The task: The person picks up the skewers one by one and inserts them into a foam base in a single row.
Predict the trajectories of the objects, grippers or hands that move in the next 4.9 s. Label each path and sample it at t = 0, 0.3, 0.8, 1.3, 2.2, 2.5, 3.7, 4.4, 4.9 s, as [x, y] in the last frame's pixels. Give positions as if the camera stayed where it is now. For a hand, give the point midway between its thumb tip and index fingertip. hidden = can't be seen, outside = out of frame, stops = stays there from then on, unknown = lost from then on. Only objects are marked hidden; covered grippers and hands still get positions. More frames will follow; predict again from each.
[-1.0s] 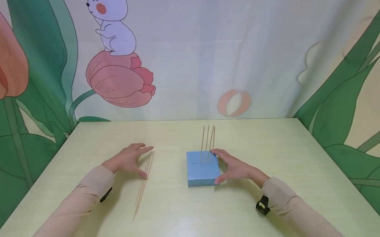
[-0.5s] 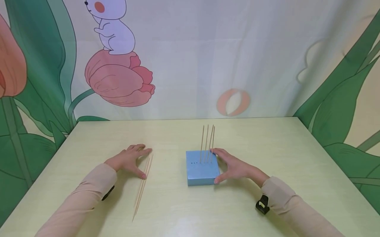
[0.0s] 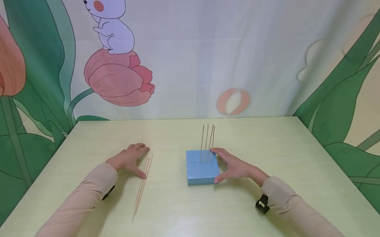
thin wooden skewer: [141, 178] [141, 178] [137, 179] [137, 163] [172, 133] [184, 129] [197, 143] stops
left hand: [152, 159] [150, 158] [145, 154] [146, 140] [173, 120] [185, 120] [199, 133] [192, 138] [157, 155]

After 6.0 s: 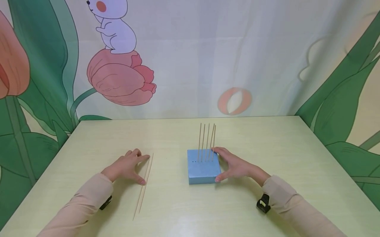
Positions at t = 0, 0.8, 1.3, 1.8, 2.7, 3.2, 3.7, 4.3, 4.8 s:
thin wooden skewer: [141, 189] [135, 188] [136, 187] [135, 186] [152, 144] [179, 135] [194, 138] [196, 142] [197, 143]
left hand: [151, 165] [148, 162] [148, 163] [145, 160] [158, 144] [183, 136] [197, 138] [198, 144] [198, 144]

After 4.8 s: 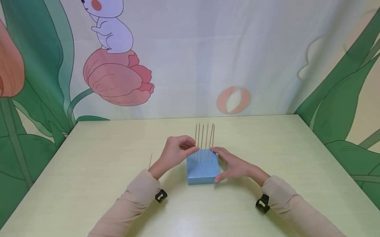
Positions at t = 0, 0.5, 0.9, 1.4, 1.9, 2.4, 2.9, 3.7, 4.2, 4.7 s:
thin wooden skewer: [150, 161] [150, 161] [150, 161] [150, 161] [145, 184] [145, 183] [142, 172] [170, 140] [187, 137] [192, 141]
left hand: [196, 145] [172, 147] [158, 153] [154, 161] [154, 162] [154, 161] [152, 147] [175, 138] [192, 139] [195, 140]

